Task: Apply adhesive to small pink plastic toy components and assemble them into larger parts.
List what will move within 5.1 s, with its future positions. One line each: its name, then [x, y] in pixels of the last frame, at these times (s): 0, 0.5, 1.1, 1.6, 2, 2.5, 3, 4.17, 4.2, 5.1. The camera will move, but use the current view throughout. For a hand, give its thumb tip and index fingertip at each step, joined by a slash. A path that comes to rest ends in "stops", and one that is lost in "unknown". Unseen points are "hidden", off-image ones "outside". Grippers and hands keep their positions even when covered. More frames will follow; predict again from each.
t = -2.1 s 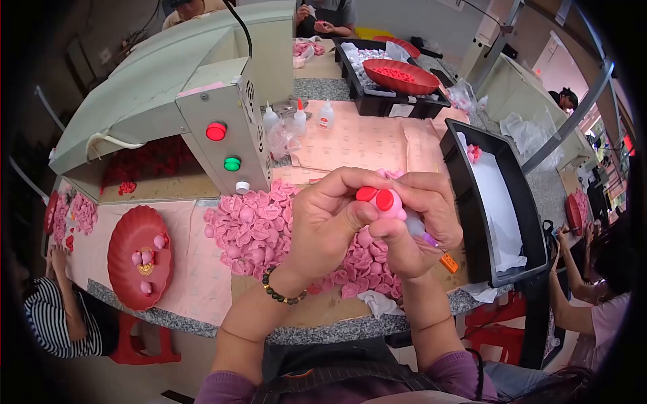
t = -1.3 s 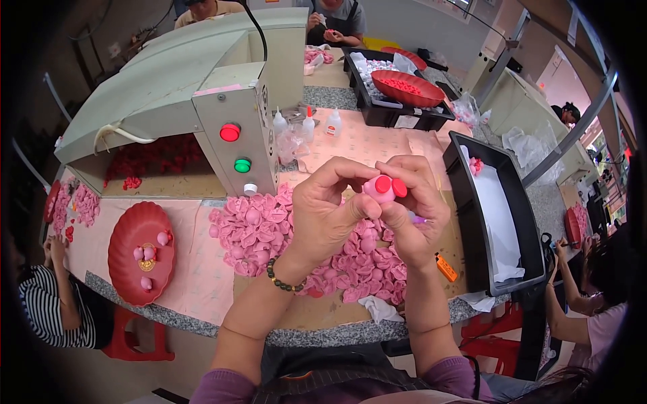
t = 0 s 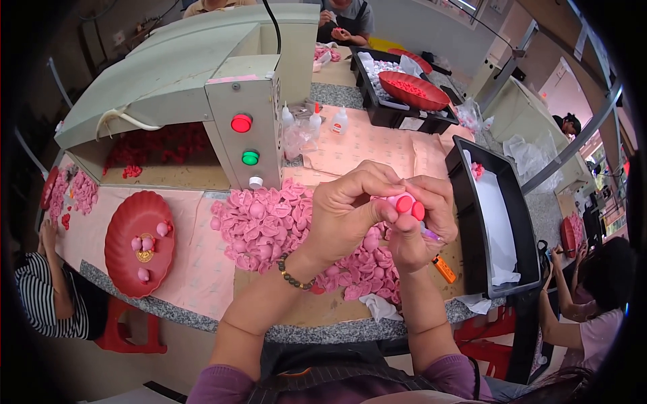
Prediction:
round pink toy with red feet: [405, 206] [373, 169] [371, 180] [368, 183] [369, 182] [369, 182] [370, 183] [370, 181] [370, 181] [374, 185]
glue bottle with purple nozzle: [425, 231] [408, 210] [409, 201] [406, 196] [405, 196] [405, 196] [404, 196] [404, 195] [405, 194] [391, 207]
left hand: [398, 213]/[400, 193] [361, 160]/[370, 152] [363, 179]/[368, 165] [362, 182]/[367, 172] [362, 182]/[367, 172] [362, 183]/[366, 173] [362, 183]/[366, 173] [362, 185]/[366, 171] [362, 185]/[366, 170] [369, 190]/[373, 179]
right hand: [393, 222]/[407, 184] [381, 185]/[386, 161] [383, 185]/[380, 175] [379, 184]/[374, 178] [377, 183]/[374, 178] [378, 183]/[374, 179] [379, 185]/[374, 179] [380, 183]/[376, 178] [380, 182]/[376, 177] [371, 199]/[379, 169]

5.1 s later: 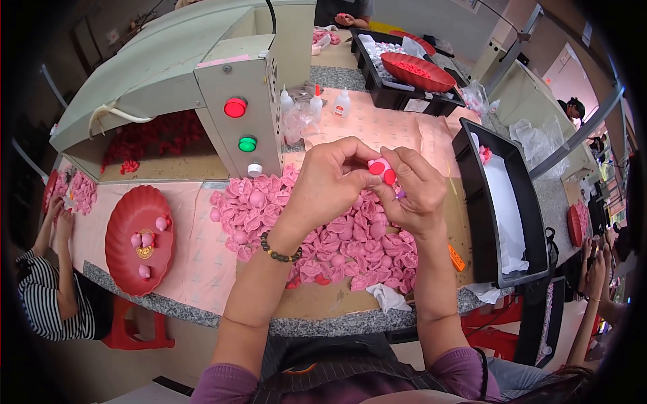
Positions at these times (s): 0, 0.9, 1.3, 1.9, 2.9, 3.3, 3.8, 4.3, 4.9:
round pink toy with red feet: [381, 170] [376, 163] [377, 165] [375, 169] [380, 163] [196, 212] [151, 262] stops
glue bottle with purple nozzle: [399, 193] [419, 179] [418, 177] [415, 178] [422, 186] [358, 254] [320, 319] [361, 292] [367, 276]
thin wooden toothpick: hidden [355, 151] [354, 160] hidden hidden [184, 211] [168, 238] hidden hidden
left hand: [375, 174]/[379, 162] [372, 162]/[375, 144] [370, 167]/[372, 153] [370, 170]/[374, 158] [384, 177]/[377, 158] [207, 217]/[194, 203] [198, 235]/[190, 222] [284, 265]/[286, 259] [293, 277]/[290, 271]
right hand: [378, 184]/[385, 152] [389, 171]/[385, 152] [389, 167]/[385, 160] [385, 169]/[382, 169] [394, 163]/[393, 151] [328, 253]/[318, 239] [303, 317]/[292, 311] [340, 285]/[336, 278] [337, 280]/[339, 273]

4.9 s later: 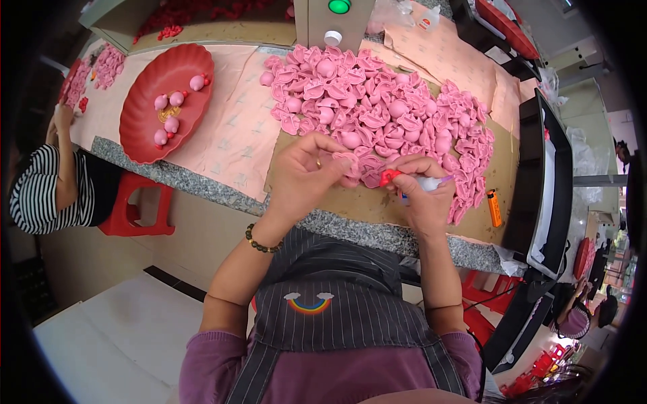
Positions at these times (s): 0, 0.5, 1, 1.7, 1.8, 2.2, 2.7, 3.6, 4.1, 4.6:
glue bottle with purple nozzle: [427, 185] [420, 177] [419, 166] [444, 151] [475, 140] [518, 125] [532, 134] [536, 143] stops
pink plastic half shell: [347, 167] [377, 169] [377, 148] [413, 134] [438, 112] [466, 102] [508, 88] [522, 99] [521, 103] [514, 104]
small red plastic feet piece: [389, 177] [389, 170] [393, 151] [427, 138] [434, 133] [458, 116] [498, 87] [518, 83] [513, 92] [508, 91]
left hand: [348, 159]/[345, 151] [378, 171]/[381, 167] [378, 146]/[378, 137] [417, 140]/[418, 122] [441, 122]/[442, 104] [484, 100]/[490, 77] [499, 101]/[511, 66] [515, 100]/[527, 78] [504, 97]/[519, 87] [502, 103]/[514, 83]
right hand: [392, 178]/[398, 171] [394, 167]/[396, 153] [394, 155]/[397, 140] [421, 136]/[427, 131] [449, 122]/[454, 117] [492, 93]/[506, 78] [512, 96]/[515, 95] [513, 113]/[528, 98] [513, 111]/[520, 96] [511, 114]/[513, 98]

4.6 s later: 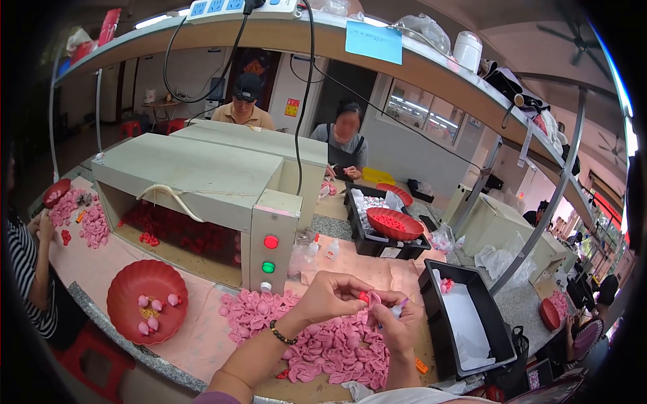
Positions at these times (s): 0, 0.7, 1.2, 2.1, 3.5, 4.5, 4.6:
glue bottle with purple nozzle: [396, 311] [398, 305] [386, 297] [389, 303] [324, 374] stops
pink plastic half shell: [373, 300] [376, 294] [369, 287] [378, 292] [302, 381] [300, 378] [298, 377]
small red plastic feet piece: [364, 297] [366, 295] [360, 286] [368, 289] [293, 381] stops
left hand: [364, 305]/[370, 288] [365, 298]/[371, 286] [359, 292]/[361, 281] [369, 300]/[376, 280] [298, 385]/[301, 371] [291, 385]/[294, 370] [289, 384]/[293, 369]
right hand: [374, 306]/[373, 297] [381, 297]/[378, 291] [369, 290]/[370, 286] [374, 298]/[379, 290] [308, 382]/[310, 366] [313, 376]/[312, 363] [315, 377]/[313, 364]

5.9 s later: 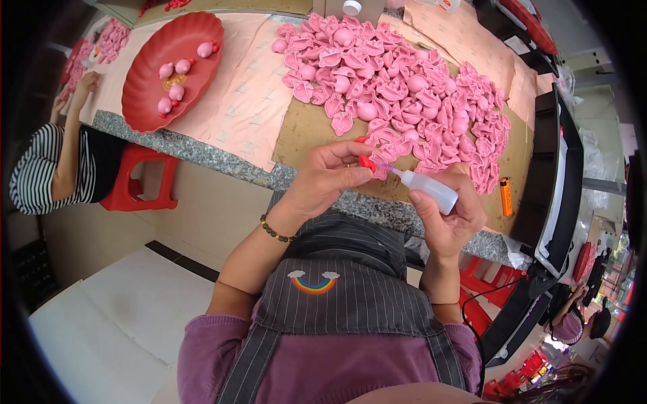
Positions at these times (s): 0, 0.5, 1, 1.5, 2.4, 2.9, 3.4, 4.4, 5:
pink plastic half shell: [379, 167] [379, 166] [379, 167] [379, 167] [376, 162] [375, 158] stops
left hand: [361, 173]/[373, 151] [361, 173]/[373, 151] [362, 172]/[373, 152] [362, 174]/[373, 152] [360, 170]/[371, 146] [357, 167]/[368, 142] stops

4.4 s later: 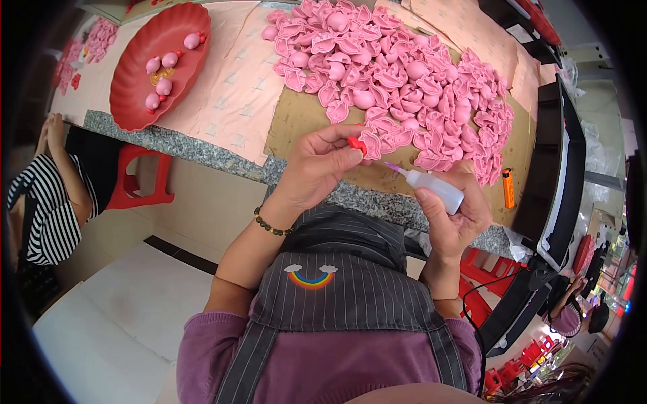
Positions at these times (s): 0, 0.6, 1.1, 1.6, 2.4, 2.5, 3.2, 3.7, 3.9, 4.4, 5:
glue bottle with purple nozzle: [436, 190] [435, 190] [438, 187] [436, 189] [430, 194] [430, 194] [428, 192] [434, 194] [434, 193] [429, 188] [458, 188]
small red plastic feet piece: [357, 145] [357, 146] [357, 148] [358, 148] [359, 150] [359, 150] [360, 153] [360, 155] [361, 155] [361, 159] [351, 158]
left hand: [352, 153]/[364, 127] [352, 154]/[363, 127] [353, 157]/[365, 131] [353, 158]/[364, 130] [352, 158]/[363, 130] [352, 158]/[363, 130] [355, 163]/[364, 133] [354, 164]/[365, 135] [354, 164]/[366, 137] [358, 169]/[368, 140] [351, 161]/[362, 129]
right hand: [419, 189]/[433, 180] [419, 188]/[434, 180] [421, 186]/[435, 176] [419, 186]/[436, 179] [410, 193]/[429, 183] [409, 193]/[428, 183] [407, 193]/[427, 183] [413, 193]/[432, 183] [412, 193]/[431, 183] [409, 187]/[428, 177] [440, 199]/[452, 175]

